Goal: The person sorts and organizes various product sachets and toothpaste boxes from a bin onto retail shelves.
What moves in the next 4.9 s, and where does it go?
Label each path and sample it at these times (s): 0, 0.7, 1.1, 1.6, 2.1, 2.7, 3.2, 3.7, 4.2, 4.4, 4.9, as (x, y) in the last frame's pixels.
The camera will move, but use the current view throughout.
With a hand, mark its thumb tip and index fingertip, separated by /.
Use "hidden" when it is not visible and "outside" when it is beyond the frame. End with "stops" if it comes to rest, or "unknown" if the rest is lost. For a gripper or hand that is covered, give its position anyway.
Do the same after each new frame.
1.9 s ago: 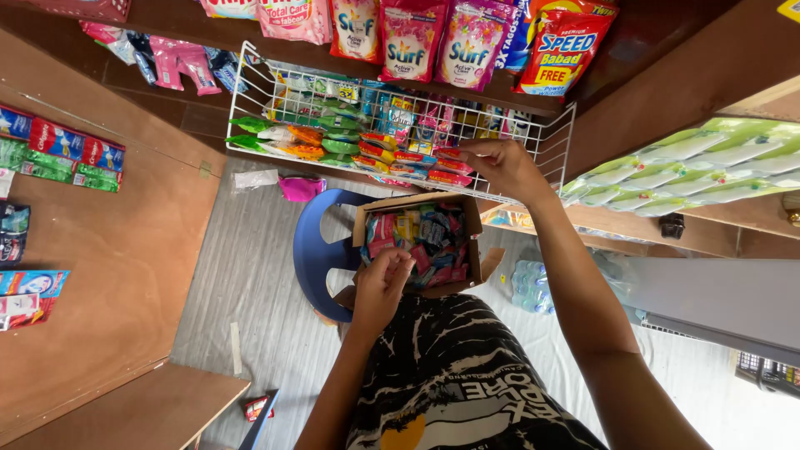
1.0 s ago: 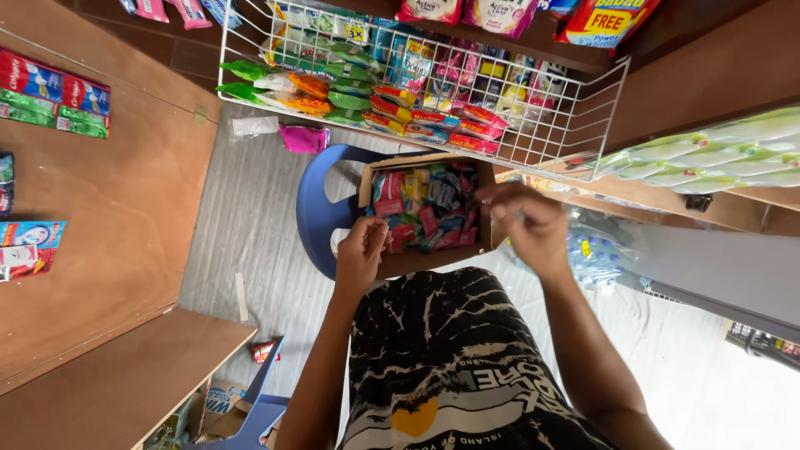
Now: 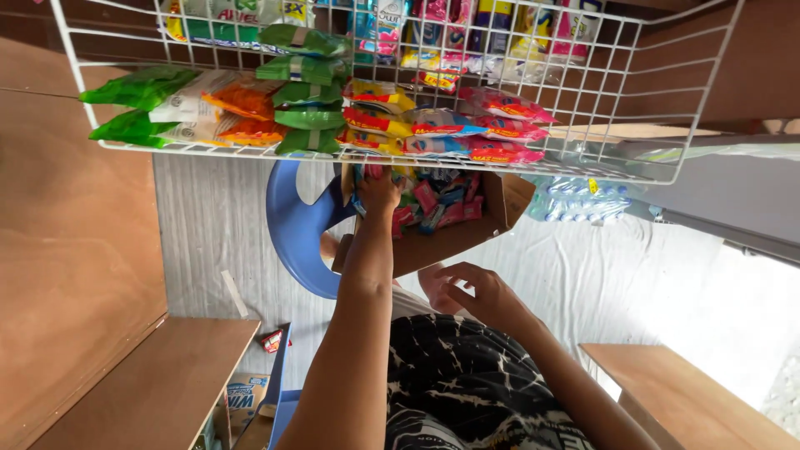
pink soap packet: (374, 171) (406, 225) (436, 334) (461, 318) (495, 355) (504, 305) (544, 65) (514, 89) (508, 83) (507, 76) (506, 76)
left hand: (406, 181)/(386, 165) (399, 233)/(391, 231) (421, 302)/(402, 295) (428, 277)/(425, 265) (464, 300)/(460, 289) (464, 295)/(454, 262) (437, 283)/(433, 260) (437, 281)/(432, 259) (432, 280)/(430, 258) stops
right hand: (447, 289)/(441, 275) (452, 263)/(447, 241) (437, 297)/(412, 260) (455, 287)/(438, 252) (493, 296)/(471, 282) (527, 267)/(512, 247) (554, 46)/(553, 20) (515, 86)/(502, 66) (509, 86)/(503, 67) (512, 79)/(506, 61) (508, 84)/(499, 65)

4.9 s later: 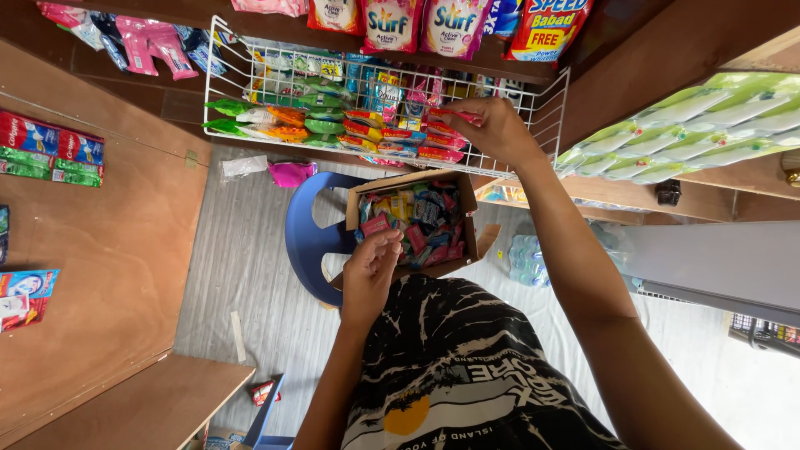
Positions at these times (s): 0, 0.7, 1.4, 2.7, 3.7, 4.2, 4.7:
pink soap packet: (450, 116) (454, 139) stops
green soap packet: hidden hidden hidden (395, 231) (400, 269) (402, 266) (331, 92)
left hand: (398, 246)/(397, 233) (350, 250)/(356, 247) (402, 230)/(394, 223) (384, 242)/(388, 241) (373, 280)/(367, 261) (382, 283)/(378, 260) (322, 107)/(329, 80)
right hand: (449, 119)/(446, 110) (453, 202)/(456, 205) (434, 283)/(426, 269) (420, 289)/(415, 283) (411, 265)/(406, 246) (414, 279)/(411, 248) (428, 272)/(421, 252)

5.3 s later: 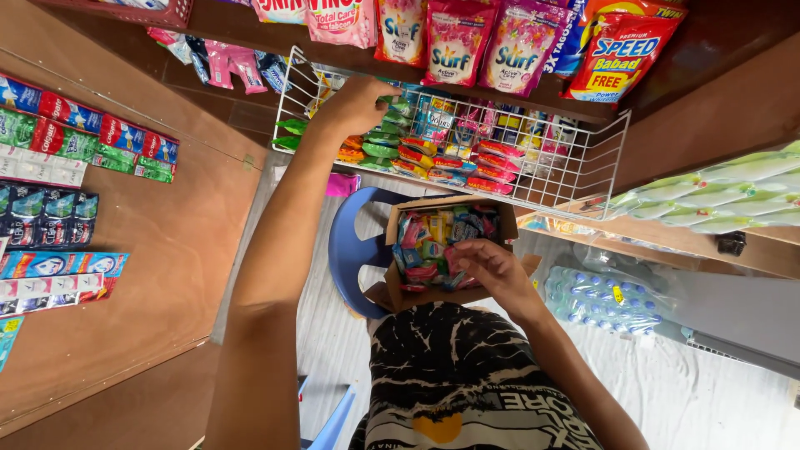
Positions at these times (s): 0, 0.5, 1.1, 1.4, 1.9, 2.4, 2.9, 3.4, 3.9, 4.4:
green soap packet: (398, 95) (399, 67) stops
green soap packet: (431, 250) (431, 250) (431, 250) (431, 250) (452, 236) (437, 233) (449, 198) (429, 17) (403, 40) (397, 49)
left hand: (386, 106)/(400, 90) (376, 99)/(382, 78) (434, 259)/(429, 265) (450, 261)/(444, 252) (454, 246)/(448, 242) (430, 248)/(425, 246) (409, 184)/(406, 167) (392, 73)/(399, 63) (391, 71)/(388, 65) (392, 71)/(388, 66)
right hand: (465, 262)/(456, 248) (467, 266)/(459, 252) (478, 278)/(467, 274) (478, 282)/(471, 271) (492, 289)/(483, 277) (461, 265)/(463, 238) (448, 225)/(448, 200) (425, 42)/(430, 17) (407, 62)/(405, 40) (408, 69)/(404, 53)

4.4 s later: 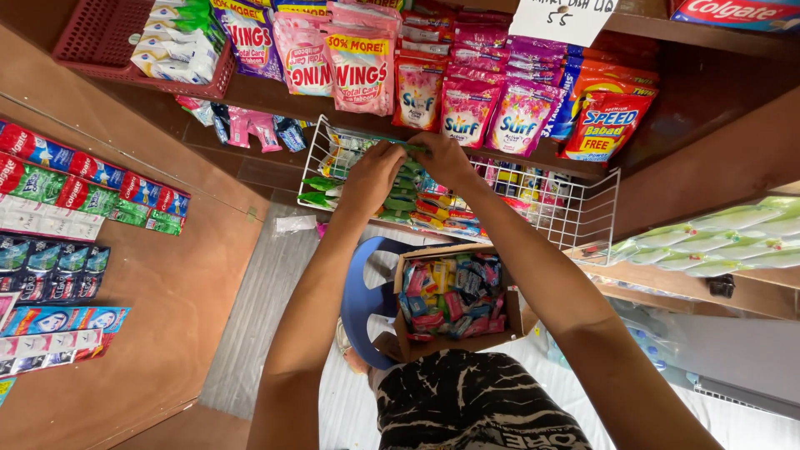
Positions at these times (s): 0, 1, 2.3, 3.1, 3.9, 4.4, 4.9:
pink soap packet: (454, 305) (454, 305) (454, 305) (452, 290) (468, 294) (484, 295) (490, 296)
left hand: (403, 161)/(400, 157) (404, 145)/(396, 141) (422, 340)/(415, 321) (418, 338)/(412, 325) (464, 309)/(464, 291) (467, 309)/(462, 262) (453, 289)/(459, 278)
right hand: (414, 154)/(410, 142) (436, 174)/(440, 152) (472, 315)/(475, 313) (436, 316)/(440, 300) (483, 288)/(479, 274) (495, 291)/(476, 277) (500, 299)/(489, 274)

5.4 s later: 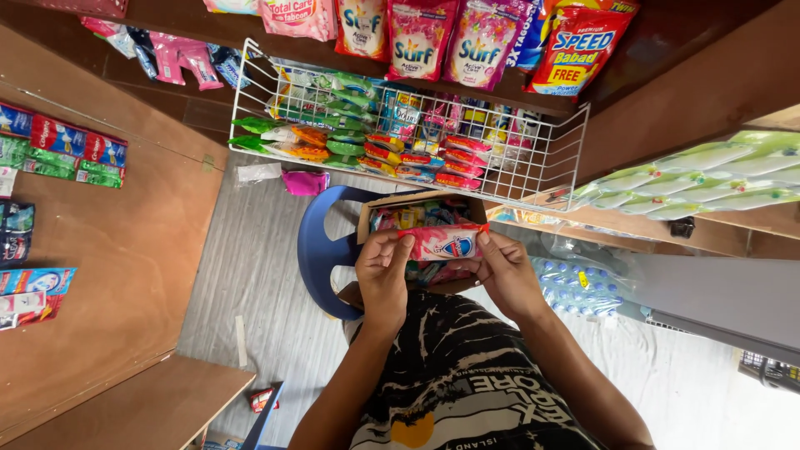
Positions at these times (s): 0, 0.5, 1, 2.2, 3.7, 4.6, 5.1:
pink soap packet: (444, 243) (448, 233) (482, 185) (471, 118) stops
pink soap packet: hidden hidden hidden hidden (397, 272) (370, 263) (340, 263)
left hand: (408, 239)/(405, 237) (416, 246)/(415, 238) (408, 243)/(414, 237) (408, 244)/(412, 233) (345, 298)/(342, 284) (324, 305)/(316, 272) (347, 277)/(350, 256)
right hand: (483, 234)/(456, 237) (487, 236)/(468, 230) (516, 181)/(502, 179) (468, 120)/(468, 105) (396, 279)/(394, 277) (387, 266)/(392, 268) (398, 263)/(392, 262)

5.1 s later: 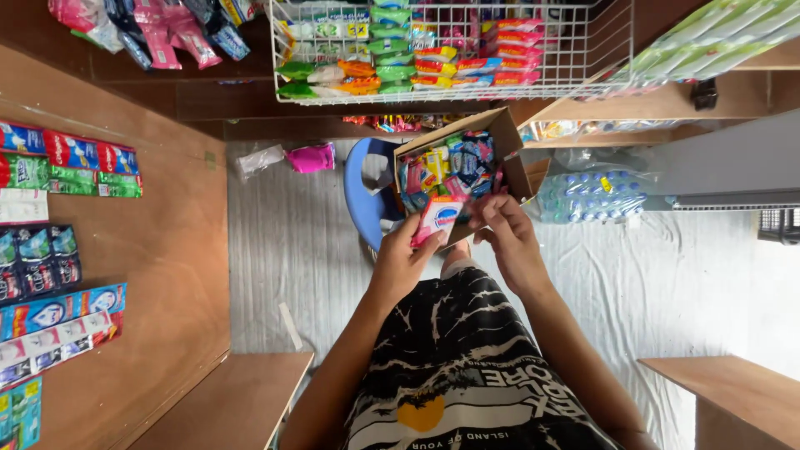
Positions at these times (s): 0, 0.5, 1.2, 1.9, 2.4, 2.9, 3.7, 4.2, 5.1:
pink soap packet: (438, 221) (474, 213) (520, 23) (506, 38) (510, 34) (517, 38) stops
yellow soap packet: (436, 166) (436, 166) (436, 166) (436, 166) (436, 166) (436, 166) (436, 166) (451, 164) (439, 213)
left hand: (442, 236)/(437, 214) (492, 241)/(478, 208) (484, 221)/(470, 197) (473, 226)/(461, 204) (467, 222)/(456, 203) (436, 226)/(440, 229) (430, 263)/(419, 249) (414, 275)/(408, 267) (420, 220)/(418, 210)
right hand: (493, 208)/(484, 210) (502, 204)/(492, 201) (544, 22)/outside (525, 41)/(523, 24) (529, 40)/(528, 22) (520, 181)/(519, 187) (450, 191)/(455, 186) (441, 187)/(444, 186) (455, 212)/(441, 205)

